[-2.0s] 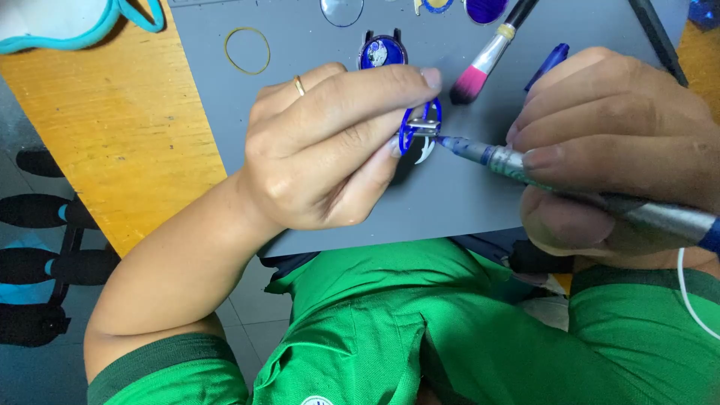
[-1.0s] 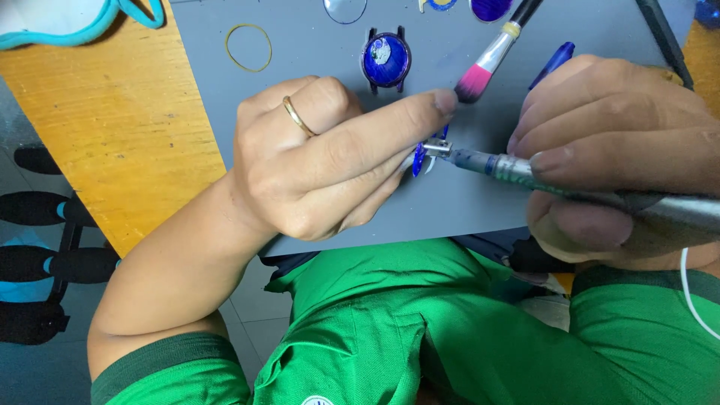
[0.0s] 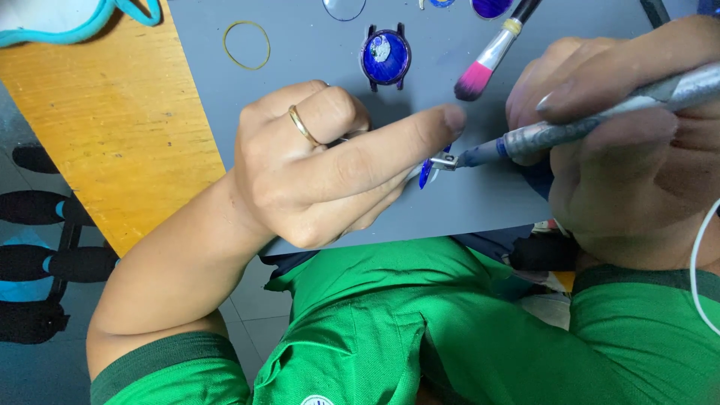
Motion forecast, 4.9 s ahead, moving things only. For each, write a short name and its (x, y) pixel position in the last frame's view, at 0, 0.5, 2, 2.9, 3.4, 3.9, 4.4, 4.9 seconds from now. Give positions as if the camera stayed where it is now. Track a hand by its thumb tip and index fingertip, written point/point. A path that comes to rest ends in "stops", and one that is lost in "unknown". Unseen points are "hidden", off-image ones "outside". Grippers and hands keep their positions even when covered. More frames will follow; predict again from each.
blue and silver marker pen: (613, 115) (615, 122) (630, 188) (621, 153) (634, 196) (616, 216) (600, 231) (601, 233)
blue spoked watch ring: (434, 162) (435, 156) (427, 140) (430, 153) (425, 135) (425, 145) (422, 141) (421, 140)
metal clamp tweezers: (442, 162) (439, 156) (428, 141) (430, 153) (420, 129) (421, 138) (417, 135) (416, 133)
left hand: (392, 126)/(426, 121) (391, 130)/(416, 133) (390, 132)/(408, 118) (387, 136)/(416, 134) (406, 140)/(435, 120) (408, 148)/(435, 127) stops
right hand: (654, 131)/(556, 110) (667, 131)/(566, 107) (637, 229)/(572, 162) (685, 196)/(593, 132) (644, 233)/(591, 170) (606, 265)/(569, 193) (572, 273)/(563, 204) (582, 286)/(564, 210)

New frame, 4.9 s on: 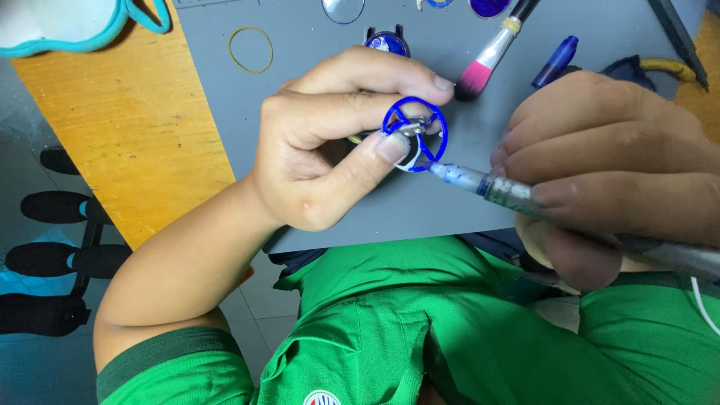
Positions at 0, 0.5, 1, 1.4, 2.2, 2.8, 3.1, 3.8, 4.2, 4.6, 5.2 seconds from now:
blue and silver marker pen: (596, 225) (601, 200) (598, 201) (599, 201) (590, 211) (585, 210) (596, 200) (598, 197) (592, 199) (581, 198) (581, 200)
left hand: (396, 139)/(430, 117) (398, 137)/(433, 116) (401, 138)/(431, 116) (397, 136)/(427, 113) (396, 128)/(426, 105) stops
right hand: (576, 278)/(559, 202) (568, 224)/(549, 185) (590, 243)/(556, 178) (607, 257)/(562, 179) (569, 256)/(538, 192) (572, 249)/(550, 186) (575, 242)/(555, 182) (609, 264)/(553, 185) (606, 261)/(558, 183) (605, 259)/(545, 182) (576, 247)/(549, 187)

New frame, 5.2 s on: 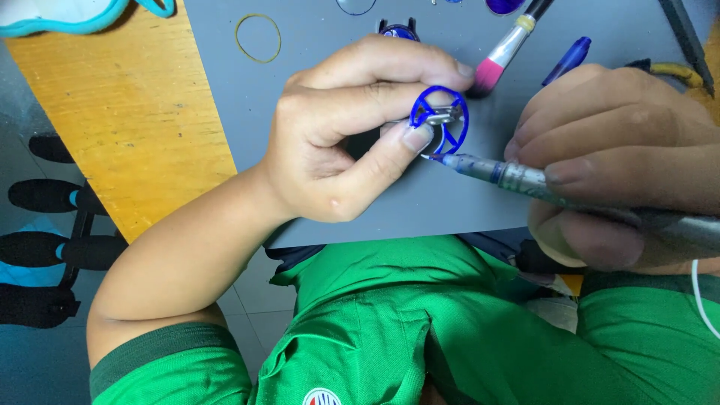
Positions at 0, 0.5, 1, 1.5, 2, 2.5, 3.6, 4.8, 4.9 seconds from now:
blue and silver marker pen: (602, 201) (604, 209) (599, 213) (598, 219) (579, 186) (556, 193) (555, 189) (558, 200) (561, 200)
blue spoked watch ring: (440, 121) (442, 122) (440, 121) (438, 111) (409, 51) (413, 57) stops
metal clamp tweezers: (438, 117) (440, 117) (438, 115) (434, 106) (403, 46) (406, 51) stops
left hand: (420, 123)/(451, 99) (421, 126)/(452, 99) (419, 124)/(450, 101) (419, 114)/(447, 92) (393, 65)/(428, 61) (395, 70)/(426, 56) stops
right hand: (596, 248)/(569, 188) (591, 257)/(565, 190) (599, 259)/(566, 199) (551, 255)/(573, 197) (519, 204)/(533, 153) (499, 195)/(506, 138) (498, 197)/(507, 138) (501, 207)/(507, 144) (500, 206)/(510, 142)

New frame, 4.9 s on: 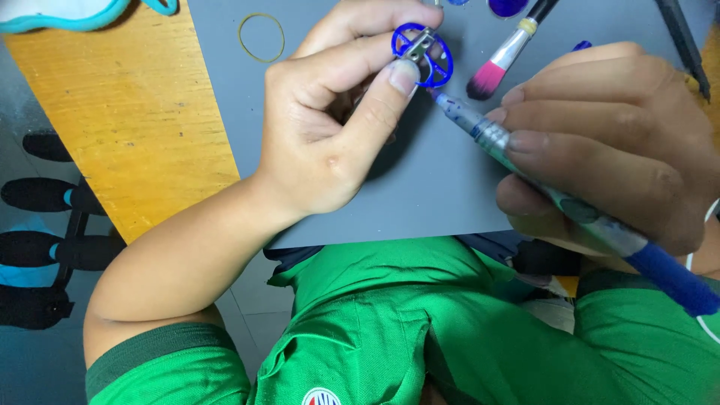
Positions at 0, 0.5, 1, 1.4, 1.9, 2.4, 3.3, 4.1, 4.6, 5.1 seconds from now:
blue and silver marker pen: (565, 198) (571, 203) (579, 203) (572, 203) (576, 198) (587, 198) (587, 198) (685, 179) (678, 231) (645, 228)
blue spoked watch ring: (423, 55) (427, 57) (422, 61) (421, 54) (418, 53) (417, 56) (408, 57) (383, 98) (394, 111) (391, 112)
metal clamp tweezers: (416, 51) (420, 51) (416, 54) (415, 47) (413, 46) (410, 50) (393, 72) (381, 110) (399, 127) (395, 126)
left hand: (407, 68)/(436, 58) (409, 70)/(442, 55) (405, 70)/(439, 65) (404, 66)/(439, 66) (400, 66)/(435, 75) (396, 72)/(436, 76) (386, 84)/(431, 71) (368, 123)/(413, 126) (384, 144)/(421, 158) (383, 144)/(414, 148)
right hand: (504, 204)/(515, 141) (503, 208)/(519, 141) (508, 206)/(527, 146) (501, 207)/(523, 144) (507, 198)/(530, 142) (521, 201)/(540, 145) (524, 203)/(544, 142) (622, 169)/(620, 127) (611, 223)/(604, 171) (568, 223)/(579, 181)

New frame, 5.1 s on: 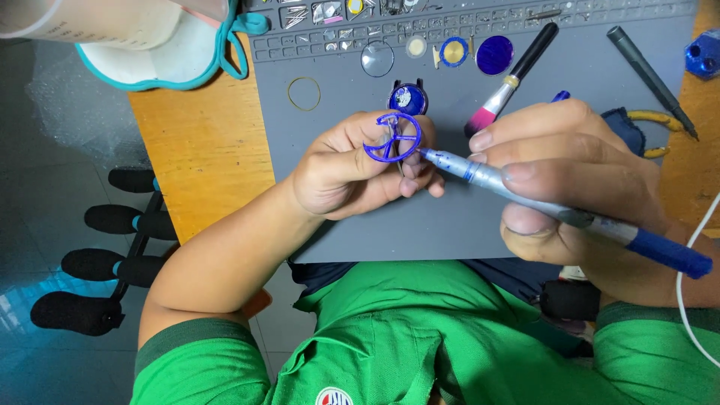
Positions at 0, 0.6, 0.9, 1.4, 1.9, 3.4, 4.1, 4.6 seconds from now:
blue and silver marker pen: (560, 209) (559, 213) (557, 212) (564, 206) (568, 205) (564, 205) (553, 218) (544, 196)
blue spoked watch ring: (393, 137) (394, 139) (395, 138) (392, 140) (393, 142) (375, 155) (379, 183) (326, 193)
metal clamp tweezers: (396, 146) (396, 147) (395, 145) (393, 145) (394, 146) (378, 149) (383, 177) (330, 188)
left hand: (387, 158)/(409, 161) (388, 157)/(406, 162) (389, 156)/(407, 162) (388, 156)/(408, 160) (387, 159)/(408, 162) (371, 164)/(385, 184) (366, 184)/(388, 209) (319, 191)/(332, 229)
right hand: (513, 210)/(513, 178) (513, 228)/(509, 182) (513, 225)/(508, 181) (516, 211)/(513, 168) (515, 212)/(521, 167) (524, 219)/(521, 181) (517, 236)/(507, 194) (521, 182)/(533, 175)

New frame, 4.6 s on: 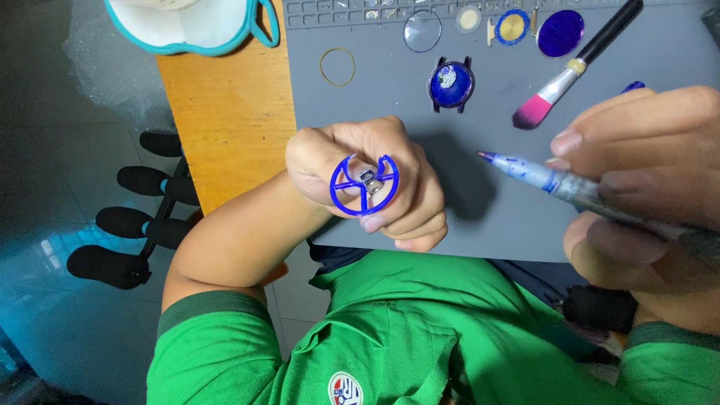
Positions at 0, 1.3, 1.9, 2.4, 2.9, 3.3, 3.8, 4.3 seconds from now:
blue and silver marker pen: (624, 209) (660, 221) (655, 232) (650, 216) (651, 215) (660, 200) (660, 204) (636, 223)
blue spoked watch ring: (364, 186) (477, 181) (476, 169) (460, 157) (478, 172) (486, 157) (474, 162) (471, 185)
metal clamp tweezers: (370, 180) (478, 175) (477, 165) (461, 151) (476, 170) (484, 157) (472, 159) (469, 178)
left hand: (359, 184)/(367, 225) (471, 175)/(489, 181) (465, 161)/(483, 155) (449, 157)/(471, 167) (448, 162)/(483, 145) (448, 147)/(479, 128) (454, 153)/(480, 138) (464, 182)/(485, 193)
right hand: (594, 189)/(615, 183) (606, 233)/(599, 187) (588, 241)/(627, 201) (661, 270)/(666, 208) (649, 198)/(636, 180) (666, 216)/(663, 196) (652, 195)/(638, 185) (645, 253)/(655, 217)

